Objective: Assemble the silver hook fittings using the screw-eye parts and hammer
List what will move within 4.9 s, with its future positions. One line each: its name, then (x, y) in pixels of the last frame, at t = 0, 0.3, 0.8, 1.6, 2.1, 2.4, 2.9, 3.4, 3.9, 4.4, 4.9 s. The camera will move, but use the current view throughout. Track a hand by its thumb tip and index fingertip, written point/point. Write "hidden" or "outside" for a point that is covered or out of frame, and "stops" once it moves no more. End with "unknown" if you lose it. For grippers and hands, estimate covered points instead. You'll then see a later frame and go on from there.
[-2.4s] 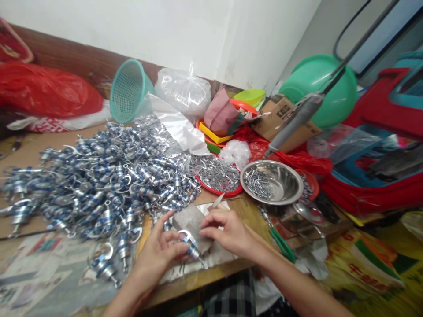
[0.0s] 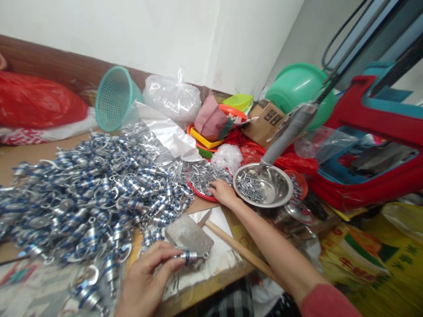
wooden-handled hammer: (242, 250) (242, 250) (242, 250) (242, 250) (242, 250) (242, 250) (242, 250) (242, 250) (242, 250) (241, 247) (241, 273)
silver hook fitting with blue bands: (187, 257) (187, 262) (185, 262) (189, 270) (187, 261) stops
left hand: (181, 257)/(186, 258) (180, 262)/(185, 261) (185, 267)/(181, 237) (185, 268)/(187, 272) (186, 255)/(172, 227) (184, 253)/(168, 225) stops
right hand: (209, 189)/(209, 187) (215, 181)/(213, 182) (204, 261)/(190, 272) (201, 278)/(188, 277) (217, 196)/(209, 196) (217, 189)/(211, 189) (197, 249)/(188, 250) (195, 246)/(183, 248) (194, 260)/(179, 259) (233, 244)/(229, 236) (234, 269)/(217, 247)

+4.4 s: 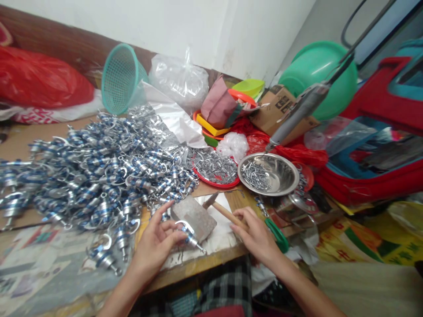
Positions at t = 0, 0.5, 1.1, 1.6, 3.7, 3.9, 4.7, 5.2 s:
wooden-handled hammer: (243, 227) (242, 247) (245, 228) stops
silver hook fitting with blue bands: (190, 237) (189, 236) (193, 227) (193, 226) (189, 238) (189, 236) stops
left hand: (186, 229)/(173, 202) (186, 229)/(172, 201) (187, 223)/(188, 226) (187, 226)/(190, 225) (192, 229)/(181, 210) (191, 227)/(179, 213) (187, 229)/(173, 215) (186, 230)/(174, 215)
right hand: (235, 224)/(231, 218) (235, 245)/(220, 225) (219, 172)/(218, 168) (215, 178)/(213, 169) unknown

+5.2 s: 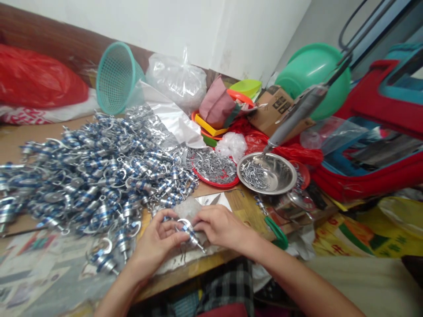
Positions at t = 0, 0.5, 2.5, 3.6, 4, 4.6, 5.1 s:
wooden-handled hammer: (249, 227) (249, 227) (247, 212) (260, 222) stops
silver hook fitting with blue bands: (191, 234) (191, 235) outside hidden hidden hidden hidden
silver hook fitting with blue bands: (104, 261) (104, 261) (104, 261) (193, 224) (190, 224) (198, 233) (195, 235)
left hand: (190, 232)/(177, 217) (189, 233)/(177, 216) (63, 272)/(76, 258) (190, 227)/(191, 219) (190, 227)/(196, 222) (197, 230)/(198, 234) (191, 230)/(194, 232)
right hand: (198, 226)/(193, 228) (184, 228)/(179, 223) (235, 200)/(231, 191) (204, 220)/(190, 222) (198, 223)/(187, 227) (213, 247)/(201, 242) (211, 241)/(199, 241)

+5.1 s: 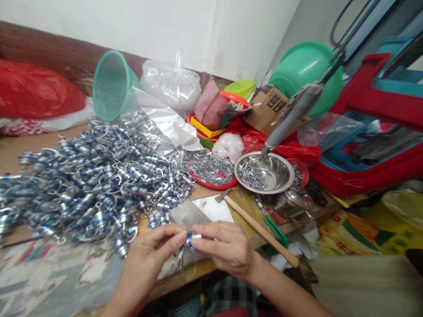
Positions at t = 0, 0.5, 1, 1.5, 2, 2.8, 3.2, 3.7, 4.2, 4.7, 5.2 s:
wooden-handled hammer: (255, 225) (255, 225) (255, 225) (255, 225) (253, 225) (244, 251) (253, 226) (256, 233) stops
silver hook fitting with blue bands: (190, 239) (185, 242) (188, 243) (184, 240) (188, 243) (188, 242) (192, 235) (190, 232) (138, 221) (182, 235) (187, 234)
left hand: (185, 234)/(188, 236) (186, 231)/(172, 208) (185, 233)/(170, 207) (185, 233)/(173, 208) (185, 234)/(173, 209) (185, 234)/(173, 208) (187, 232)/(186, 232) (185, 234)/(187, 228) (180, 230)/(178, 234) (180, 236)/(177, 218) (184, 233)/(185, 236)
right hand: (205, 244)/(192, 245) (210, 201)/(203, 203) (205, 206)/(199, 209) (188, 244)/(180, 240) (235, 211)/(233, 203) (229, 247)/(213, 228) (230, 197)/(225, 195) (215, 176)/(213, 174) (155, 216)/(136, 218) (186, 231)/(180, 233) (203, 250)/(188, 245)

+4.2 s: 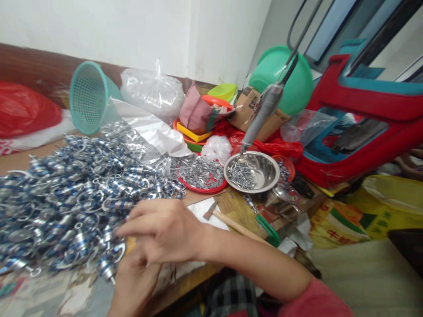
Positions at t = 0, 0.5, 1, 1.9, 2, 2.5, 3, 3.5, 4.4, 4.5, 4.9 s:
silver hook fitting with blue bands: (125, 238) (171, 248) (176, 247) (179, 253) (179, 253) (181, 256) (178, 259) (179, 254) stops
left hand: (169, 242)/(167, 247) (170, 249)/(166, 230) (172, 246)/(173, 249) (172, 256)/(175, 256) (174, 255)/(176, 257) (179, 256)/(179, 259) (172, 250)/(175, 248) (179, 244)/(163, 221) (177, 246)/(158, 221) stops
right hand: (138, 233)/(116, 238) (174, 244)/(167, 247) (191, 262)/(176, 259) (194, 265)/(179, 264) (195, 260)/(180, 261) (196, 262)/(183, 262) (185, 266)/(177, 262) (211, 185)/(206, 184) (188, 235)/(178, 242) (187, 244)/(175, 252) (182, 243)/(179, 247)

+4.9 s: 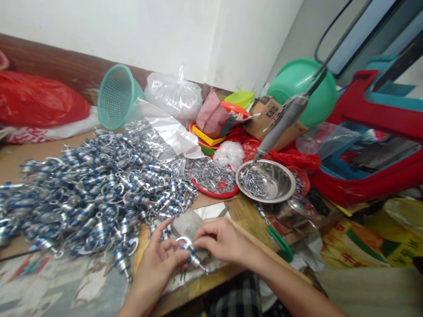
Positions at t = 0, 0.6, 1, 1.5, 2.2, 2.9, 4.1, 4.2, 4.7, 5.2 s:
wooden-handled hammer: (259, 244) (258, 246) (256, 243) (247, 266) (254, 237) (260, 241) stops
silver hook fitting with blue bands: (192, 254) (193, 256) (192, 257) (192, 257) (197, 248) (200, 252) (204, 251) (200, 253) (199, 255) (195, 256)
left hand: (190, 247)/(172, 219) (192, 248)/(172, 218) (190, 246)/(171, 219) (191, 248)/(169, 218) (194, 249)/(191, 250) (192, 249)/(198, 253) (194, 255)/(198, 251) (195, 255)/(199, 253) (192, 257)/(195, 247) (195, 247)/(183, 225)
right hand: (196, 244)/(192, 248) (231, 224)/(227, 216) (242, 239)/(234, 220) (243, 263)/(222, 243) (233, 202)/(226, 198) (215, 183)/(215, 177) (201, 269)/(202, 244) (208, 269)/(201, 261) (205, 268)/(197, 264) (224, 184)/(214, 171)

